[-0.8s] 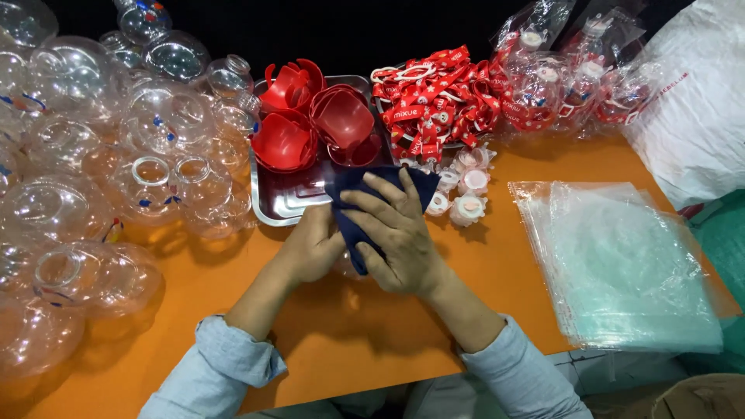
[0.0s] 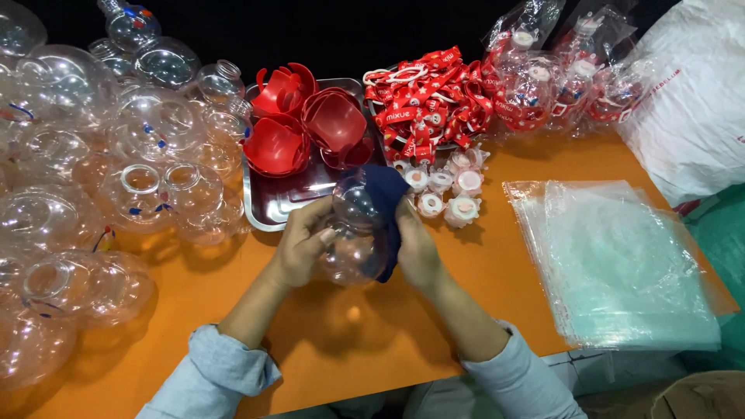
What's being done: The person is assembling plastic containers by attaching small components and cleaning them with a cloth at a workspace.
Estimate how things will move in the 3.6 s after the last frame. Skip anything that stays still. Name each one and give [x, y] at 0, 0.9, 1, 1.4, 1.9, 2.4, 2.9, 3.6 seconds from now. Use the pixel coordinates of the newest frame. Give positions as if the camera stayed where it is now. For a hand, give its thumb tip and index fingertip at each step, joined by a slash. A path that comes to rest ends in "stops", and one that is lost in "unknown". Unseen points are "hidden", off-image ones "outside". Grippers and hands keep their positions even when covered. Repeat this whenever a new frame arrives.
clear snowman-shaped plastic bottle: [354, 230] [349, 223] [348, 219] [340, 207] [344, 209] [345, 206] [359, 219] [355, 220]
dark blue cloth: [385, 212] [384, 223] [381, 224] [344, 225] [362, 221] [384, 207] [386, 242] [386, 251]
left hand: [344, 226]/[364, 208] [332, 244]/[347, 196] [334, 241]/[345, 196] [330, 206]/[345, 197] [317, 197]/[368, 192] [358, 228]/[351, 197] [362, 243]/[343, 201] [317, 203]/[348, 199]
right hand: [394, 213]/[388, 187] [370, 232]/[369, 200] [360, 234]/[368, 196] [329, 253]/[347, 213] [360, 253]/[378, 196] [402, 206]/[379, 187] [379, 228]/[362, 203] [384, 219]/[364, 212]

